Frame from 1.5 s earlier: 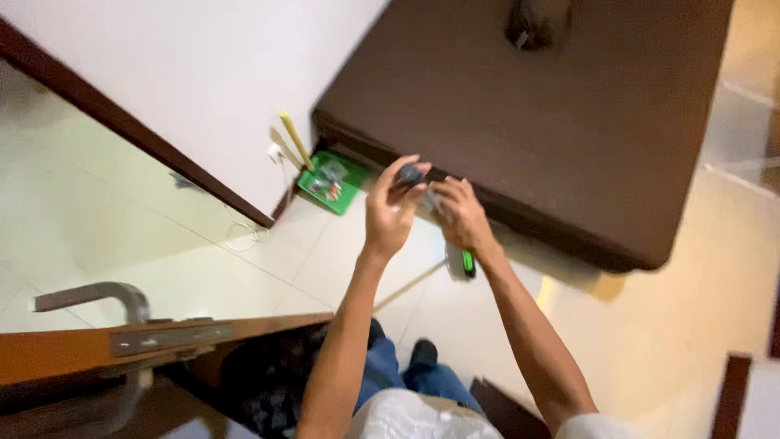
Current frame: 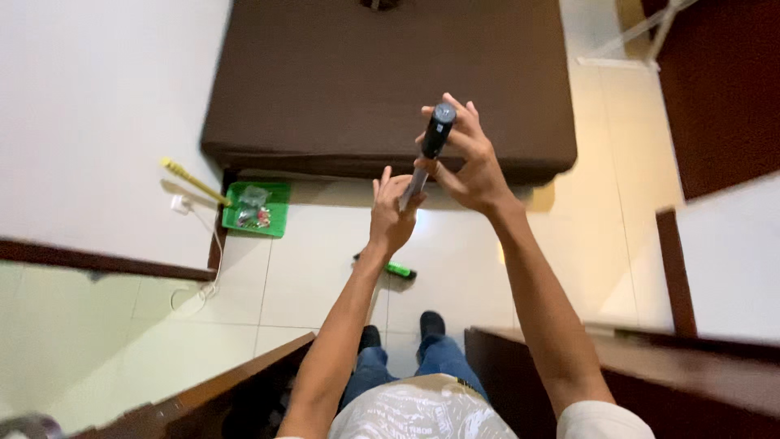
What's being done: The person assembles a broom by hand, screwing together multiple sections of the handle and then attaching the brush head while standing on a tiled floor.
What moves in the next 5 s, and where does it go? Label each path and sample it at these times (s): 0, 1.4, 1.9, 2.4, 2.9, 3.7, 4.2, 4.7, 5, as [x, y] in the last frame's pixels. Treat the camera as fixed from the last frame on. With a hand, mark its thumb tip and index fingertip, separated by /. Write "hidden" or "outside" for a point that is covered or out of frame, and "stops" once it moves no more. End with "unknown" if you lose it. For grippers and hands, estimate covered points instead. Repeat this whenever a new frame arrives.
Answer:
broom with gray handle and green brush head: [407, 196] [284, 245] [313, 237] [332, 258] [356, 265] [316, 176] [313, 158] [356, 230] [376, 276]
left hand: [426, 195]/[420, 179] [303, 240]/[289, 241] [321, 230]/[316, 234] [339, 252]/[334, 263] [363, 257]/[357, 269] [325, 174]/[313, 185] [320, 167]/[314, 177] [363, 236]/[356, 243] [386, 279]/[376, 286]
right hand: [421, 168]/[425, 149] [259, 229]/[254, 214] [279, 204]/[266, 193] [294, 224]/[255, 217] [327, 238]/[321, 233] [300, 138]/[296, 128] [301, 120]/[293, 111] [333, 185]/[287, 171] [343, 233]/[314, 229]

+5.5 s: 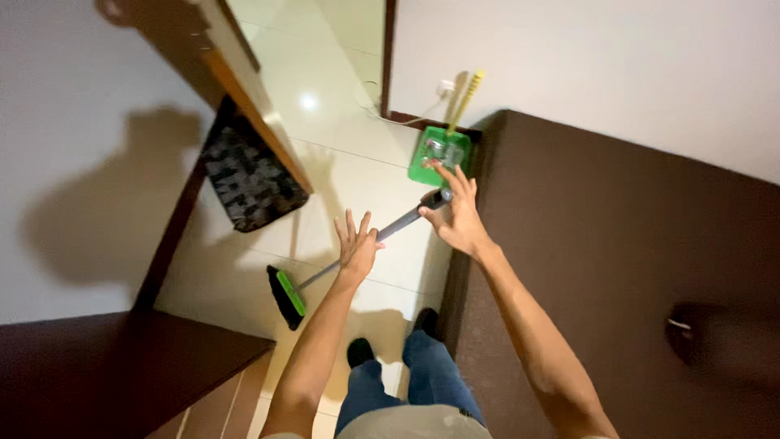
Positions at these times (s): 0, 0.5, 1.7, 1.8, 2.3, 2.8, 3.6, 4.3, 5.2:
broom with gray handle and green brush head: [379, 235] [450, 217] [425, 217] [401, 224] [317, 261] [371, 276] [432, 241] [443, 190] [464, 186]
left hand: [384, 246]/[372, 236] [445, 228]/[434, 213] [425, 219]/[421, 207] [406, 226]/[403, 215] [332, 261]/[329, 249] [382, 277]/[378, 263] [440, 247]/[435, 232] [455, 204]/[447, 192] [464, 200]/[454, 185]
right hand: [420, 211]/[425, 196] [497, 208]/[501, 193] [432, 226]/[441, 203] [406, 225]/[412, 195] [337, 241]/[342, 222] [400, 264]/[407, 247] [461, 258]/[456, 244] [471, 181]/[478, 161] [499, 147]/[519, 119]

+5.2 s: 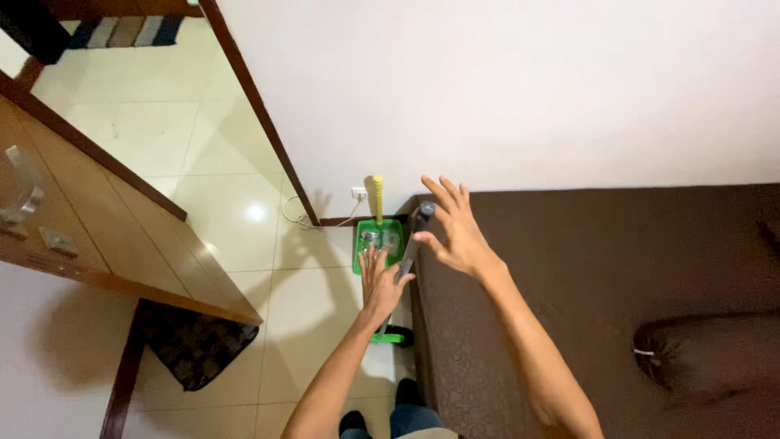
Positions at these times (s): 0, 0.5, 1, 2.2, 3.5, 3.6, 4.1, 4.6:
broom with gray handle and green brush head: [403, 268] [402, 265] [380, 273] [365, 277] [379, 267] [377, 268] [354, 280] [333, 300]
left hand: [412, 276]/[400, 264] [412, 272]/[402, 258] [398, 272]/[388, 260] [380, 280]/[376, 267] [379, 278]/[374, 262] [378, 278]/[374, 261] [357, 261]/[360, 249] [328, 269]/[336, 258]
right hand: [415, 234]/[423, 207] [416, 251]/[428, 234] [397, 265]/[394, 242] [368, 270]/[370, 252] [367, 285]/[387, 270] [367, 286]/[385, 270] [356, 289]/[368, 289] [341, 312]/[353, 310]

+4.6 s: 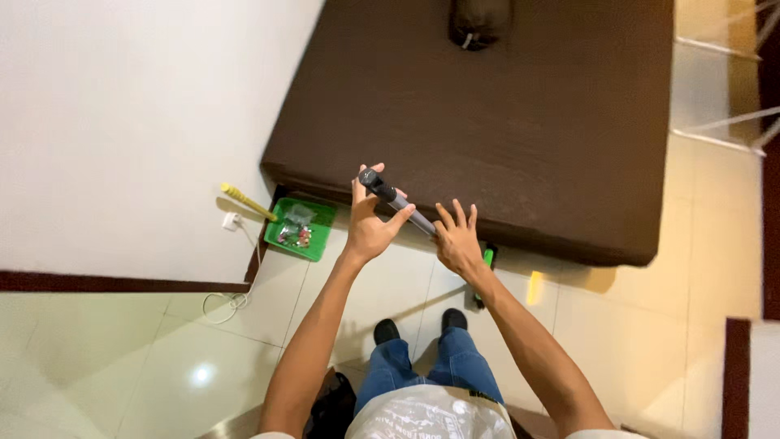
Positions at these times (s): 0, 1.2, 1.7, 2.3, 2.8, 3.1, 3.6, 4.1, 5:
broom with gray handle and green brush head: [430, 229] [394, 246] [329, 258] [253, 267] [257, 268] [317, 268] [444, 248] [455, 246] [273, 261]
left hand: [412, 209]/[402, 199] [347, 227]/[332, 217] [277, 250]/[256, 239] [191, 268]/[170, 271] [175, 267]/[163, 264] [241, 249]/[231, 244] [415, 222]/[404, 213] [435, 228]/[422, 217] [228, 266]/[216, 255]
right hand: [434, 237]/[437, 224] [398, 256]/[404, 245] [345, 265]/[349, 250] [285, 268]/[285, 254] [285, 262]/[283, 249] [335, 264]/[335, 251] [448, 254]/[450, 243] [454, 251]/[457, 240] [296, 258]/[298, 245]

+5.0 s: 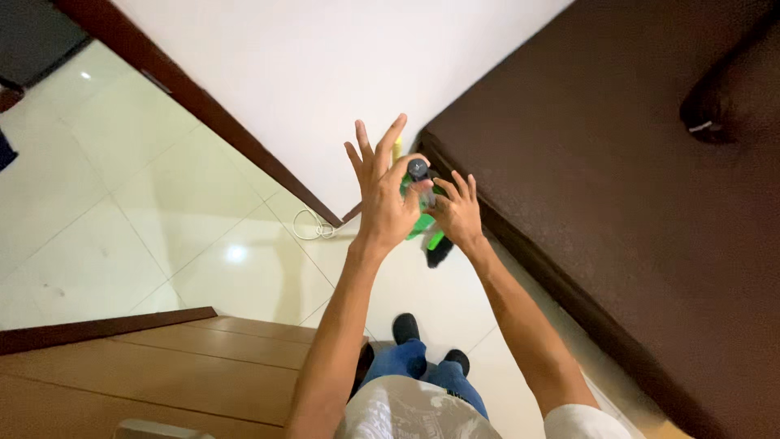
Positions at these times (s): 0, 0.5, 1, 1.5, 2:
broom with gray handle and green brush head: [429, 200] [400, 193] [473, 235] [575, 285] [601, 304]
left hand: [426, 182]/[425, 167] [395, 160]/[384, 152] [464, 182]/[454, 172] [580, 243]/[570, 233] [614, 298]/[608, 284]
right hand: [427, 210]/[434, 200] [406, 204]/[410, 190] [467, 244]/[471, 235] [559, 294]/[564, 289] [585, 312]/[594, 302]

